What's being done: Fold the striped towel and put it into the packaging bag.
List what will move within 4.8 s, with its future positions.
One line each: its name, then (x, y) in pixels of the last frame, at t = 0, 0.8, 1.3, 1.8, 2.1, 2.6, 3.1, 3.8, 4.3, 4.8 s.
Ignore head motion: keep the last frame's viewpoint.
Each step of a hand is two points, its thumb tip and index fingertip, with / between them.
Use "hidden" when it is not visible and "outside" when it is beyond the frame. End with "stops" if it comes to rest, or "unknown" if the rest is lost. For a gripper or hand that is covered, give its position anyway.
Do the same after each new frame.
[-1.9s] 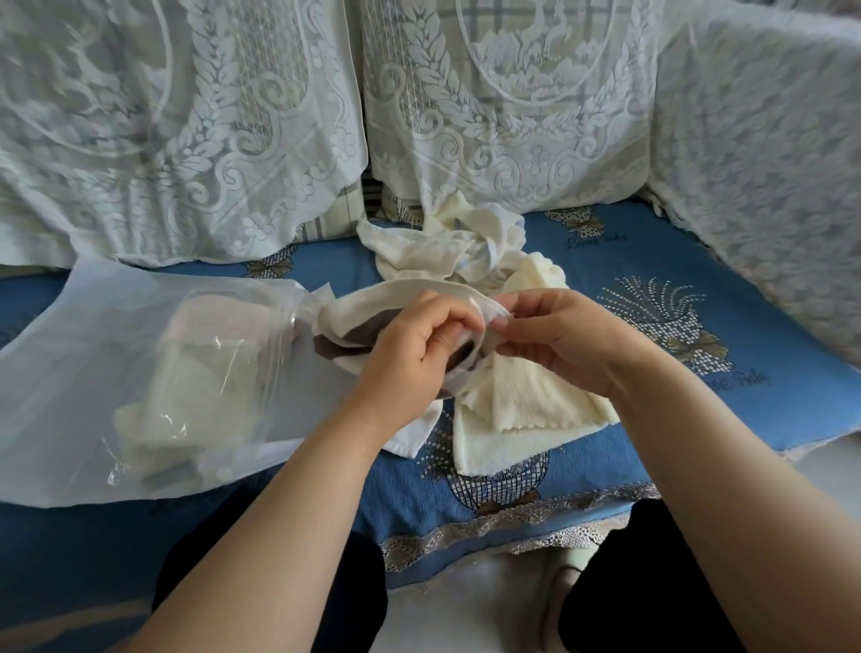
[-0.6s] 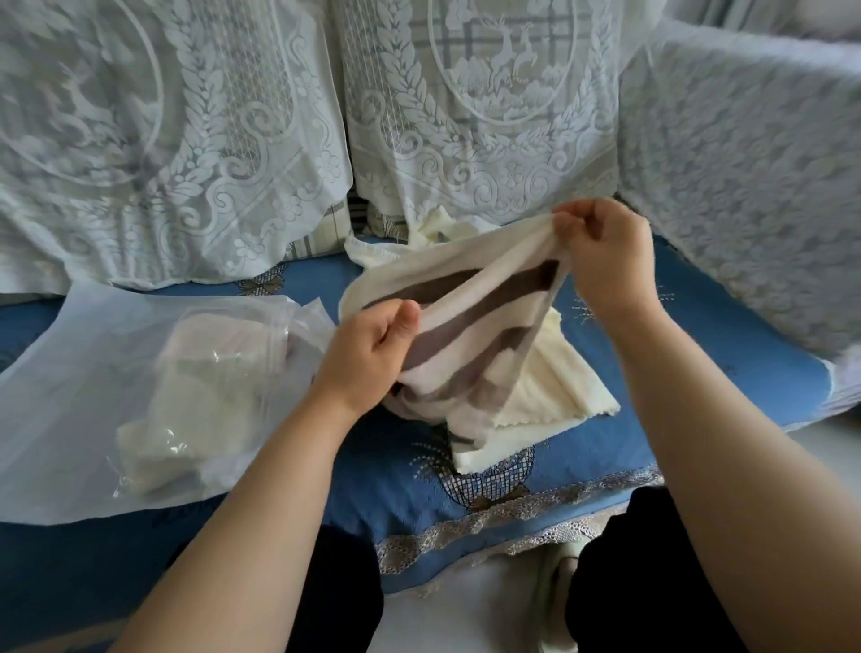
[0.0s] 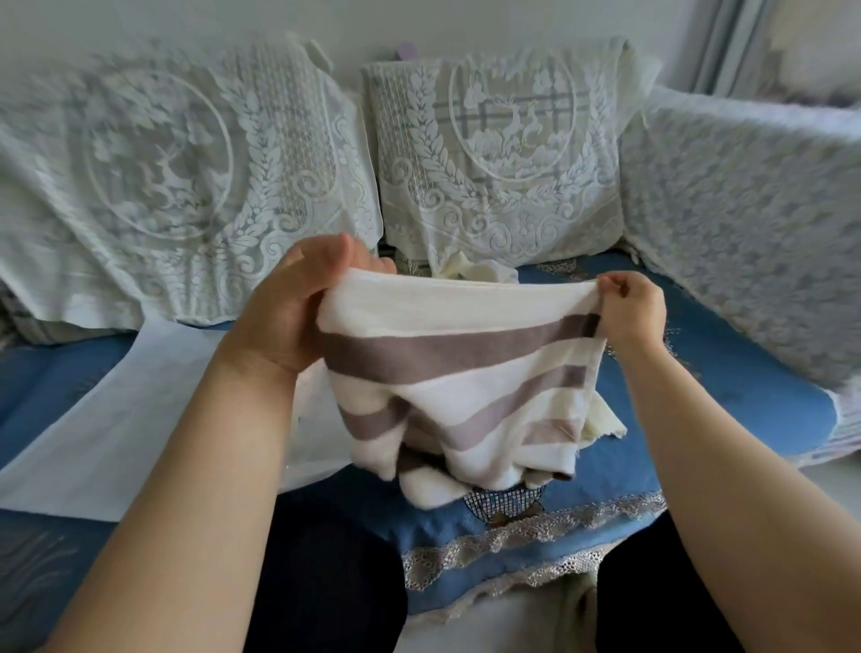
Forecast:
brown and white striped towel: (457, 377) (492, 328) (519, 419) (543, 266) (544, 455) (525, 441) (502, 440) (515, 440) (527, 424) (551, 419)
left hand: (359, 240)/(344, 296) (295, 236)/(250, 258) (334, 253)/(282, 285) (368, 288)/(337, 294) (409, 487)/(371, 475) (402, 410)/(389, 423) (405, 433)/(396, 420) (443, 461)/(424, 448) (426, 412)/(389, 381) (428, 424)/(396, 411)
right hand: (608, 278)/(601, 277) (727, 166)/(704, 178) (755, 134)/(726, 157) (806, 166)/(768, 175) (715, 349)/(703, 368) (671, 342)/(659, 338) (593, 363)/(602, 356) (592, 373)/(617, 390) (630, 358)/(632, 325) (472, 450)/(472, 403)

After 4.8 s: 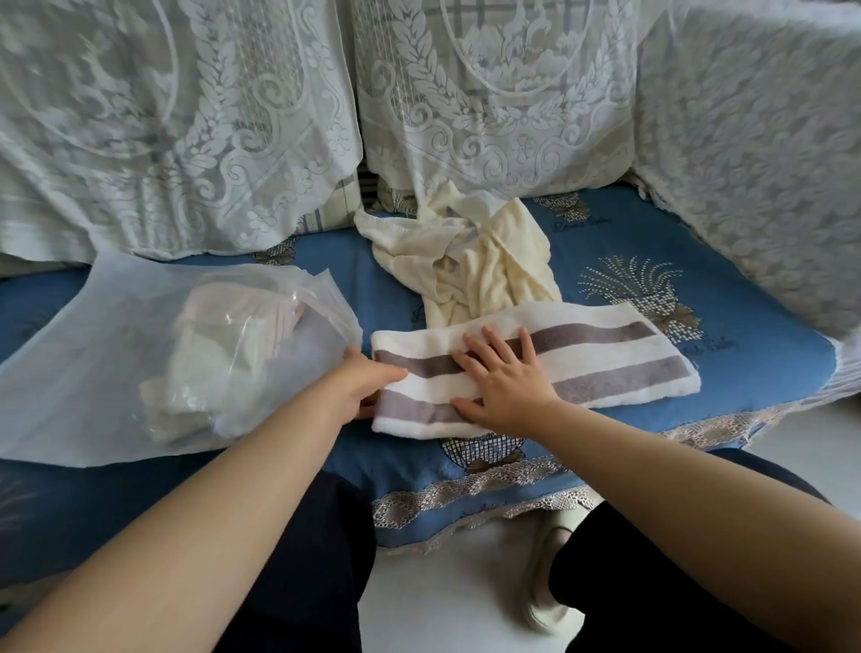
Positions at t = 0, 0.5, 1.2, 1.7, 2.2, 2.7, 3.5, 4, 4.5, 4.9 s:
brown and white striped towel: (538, 366) (559, 357) (551, 367) (521, 344) (479, 351) (551, 341) (448, 335) (400, 327) (393, 359) (331, 339)
left hand: (406, 370)/(374, 355) (459, 347)/(458, 325) (504, 336)/(468, 332) (492, 315)/(486, 303) (431, 282)/(418, 283) (501, 331)/(479, 319) (425, 324)/(427, 280) (367, 311)/(362, 292) (273, 368)/(252, 290) (242, 375)/(230, 335)
right hand: (452, 397)/(455, 348) (464, 357)/(462, 336) (546, 329)/(578, 336) (525, 309)/(538, 296) (472, 292)/(444, 305) (578, 330)/(571, 330) (469, 285)/(462, 292) (454, 279)/(415, 311) (401, 340)/(403, 331) (349, 327)/(364, 318)

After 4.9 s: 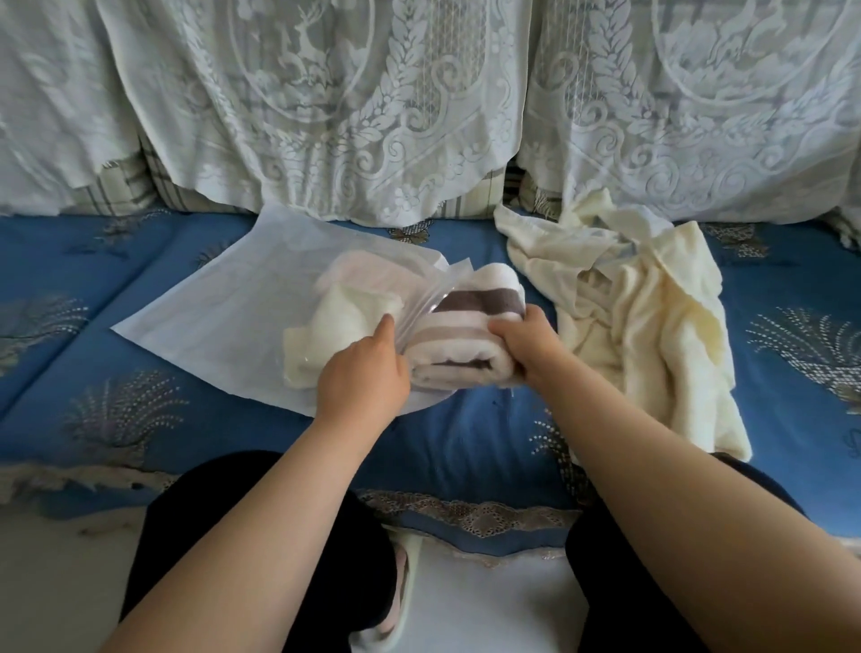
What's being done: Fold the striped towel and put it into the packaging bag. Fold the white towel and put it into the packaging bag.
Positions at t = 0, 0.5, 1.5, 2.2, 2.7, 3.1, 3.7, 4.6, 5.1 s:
brown and white striped towel: (464, 330) (432, 329) (362, 315) stops
cream white towel with scalloped edge: (666, 330) (666, 330) (628, 350) (663, 375) (629, 386) (609, 409) (618, 336) (638, 364) (621, 381)
left hand: (388, 347)/(383, 306) (397, 349)/(392, 298) (506, 319)/(516, 319) (620, 323)/(611, 238) (566, 317)/(563, 326) (613, 371)/(589, 361) (518, 301)/(530, 264) (564, 346)/(553, 350) (611, 404)/(635, 367)
right hand: (489, 323)/(501, 317) (436, 331)/(452, 337) (638, 299)/(640, 280) (625, 274)/(613, 286) (598, 372)/(610, 282) (586, 344)/(563, 335) (809, 231)/(819, 201) (757, 267)/(757, 256) (645, 377)/(686, 282)

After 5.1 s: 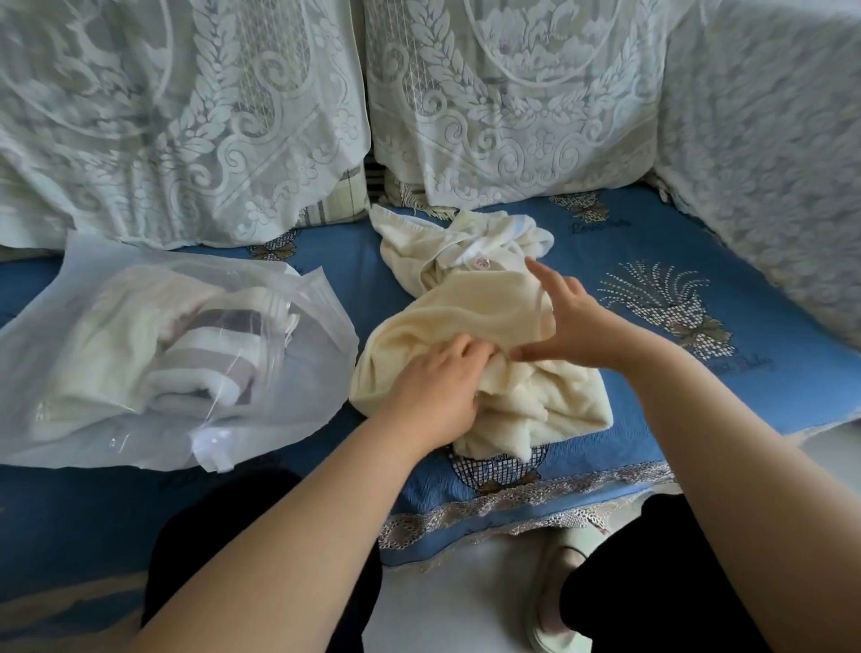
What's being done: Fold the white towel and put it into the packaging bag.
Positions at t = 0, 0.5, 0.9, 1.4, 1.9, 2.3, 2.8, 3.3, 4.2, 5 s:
cream white towel with scalloped edge: (491, 364) (498, 375) (490, 386) (499, 365) (497, 394) (504, 385) (484, 395) (487, 399) (557, 328) (504, 282)
left hand: (481, 391)/(495, 349) (486, 420)/(466, 424) (461, 421)/(440, 422) (504, 452)/(482, 458) (484, 337)/(487, 333) (509, 327)/(495, 328) (492, 315)/(481, 315) (487, 308)/(467, 322) (463, 362)/(451, 386) (234, 102)/(162, 137)
right hand: (507, 357)/(528, 259) (558, 322)/(562, 318) (539, 334)/(517, 295) (548, 259)/(569, 257) (514, 357)/(504, 336) (517, 297)/(528, 309) (497, 311)/(474, 312) (479, 316)/(464, 315) (703, 61)/(667, 101) outside/(802, 41)

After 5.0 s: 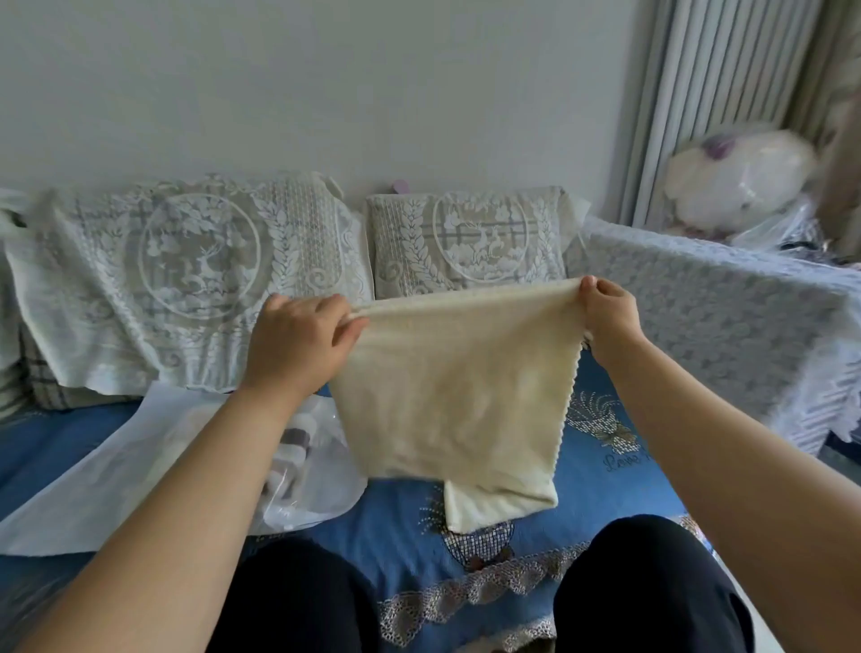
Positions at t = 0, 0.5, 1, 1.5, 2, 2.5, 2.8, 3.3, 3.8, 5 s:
cream white towel with scalloped edge: (460, 384) (465, 447) (490, 299) (477, 484) (478, 479) (473, 474) (473, 483) (466, 467) (469, 479) (472, 449)
left hand: (363, 320)/(336, 331) (386, 326)/(371, 305) (359, 279)/(350, 278) (403, 537)/(395, 520) (396, 502)/(386, 484) (466, 506)/(444, 463) (442, 563)/(437, 480) (383, 512)/(389, 491) (372, 490)/(371, 495) (397, 486)/(399, 472)
right hand: (587, 278)/(572, 286) (580, 302)/(574, 307) (618, 240)/(599, 258) (577, 450)/(575, 469) (557, 433)/(566, 452) (464, 505)/(451, 461) (529, 559)/(492, 484) (562, 478)/(543, 466) (544, 433)/(555, 448) (555, 411)/(537, 410)

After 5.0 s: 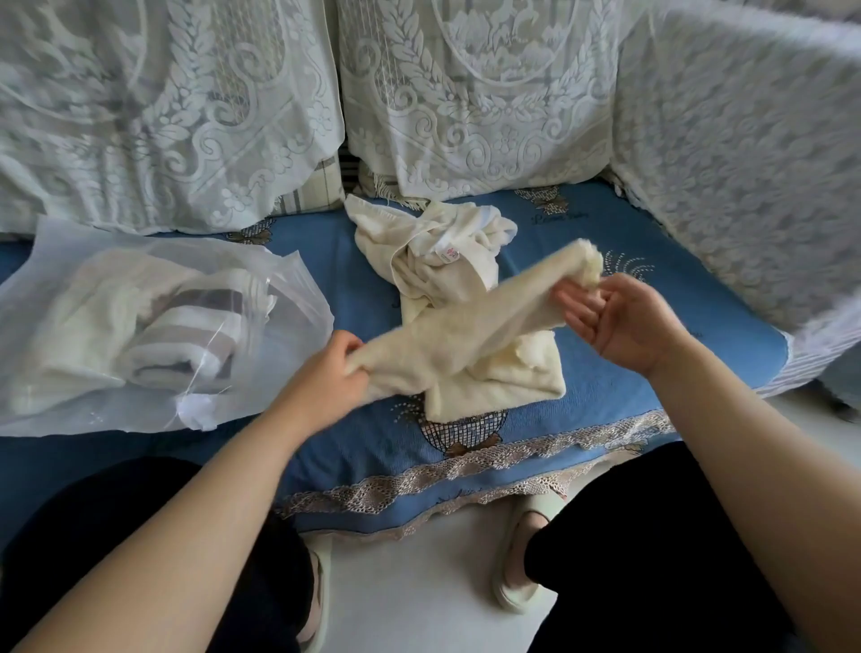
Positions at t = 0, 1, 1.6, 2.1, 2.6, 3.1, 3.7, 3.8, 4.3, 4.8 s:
cream white towel with scalloped edge: (464, 330) (443, 380) (469, 355) (477, 354) (474, 358) (352, 336) (302, 319) (289, 323) (285, 341) (168, 335)
translucent plastic packaging bag: (141, 330) (141, 330) (141, 330) (141, 330) (141, 330) (141, 330) (105, 335) (104, 333) (105, 340) (119, 332)
left hand: (363, 373)/(365, 355) (362, 380)/(381, 359) (446, 330)/(431, 339) (455, 312)/(447, 302) (483, 344)/(479, 311) (337, 280)/(288, 251) (234, 340)/(219, 274) (222, 329)/(211, 273) (231, 328)/(222, 269) (253, 312)/(228, 264)
right hand: (587, 285)/(561, 282) (422, 444)/(410, 376) (463, 363)/(463, 357) (490, 337)/(507, 349) (476, 332)/(483, 345) (372, 299)/(359, 302) (306, 292)/(330, 290) (293, 299)/(319, 299) (286, 325)/(302, 335) (259, 348)/(234, 350)

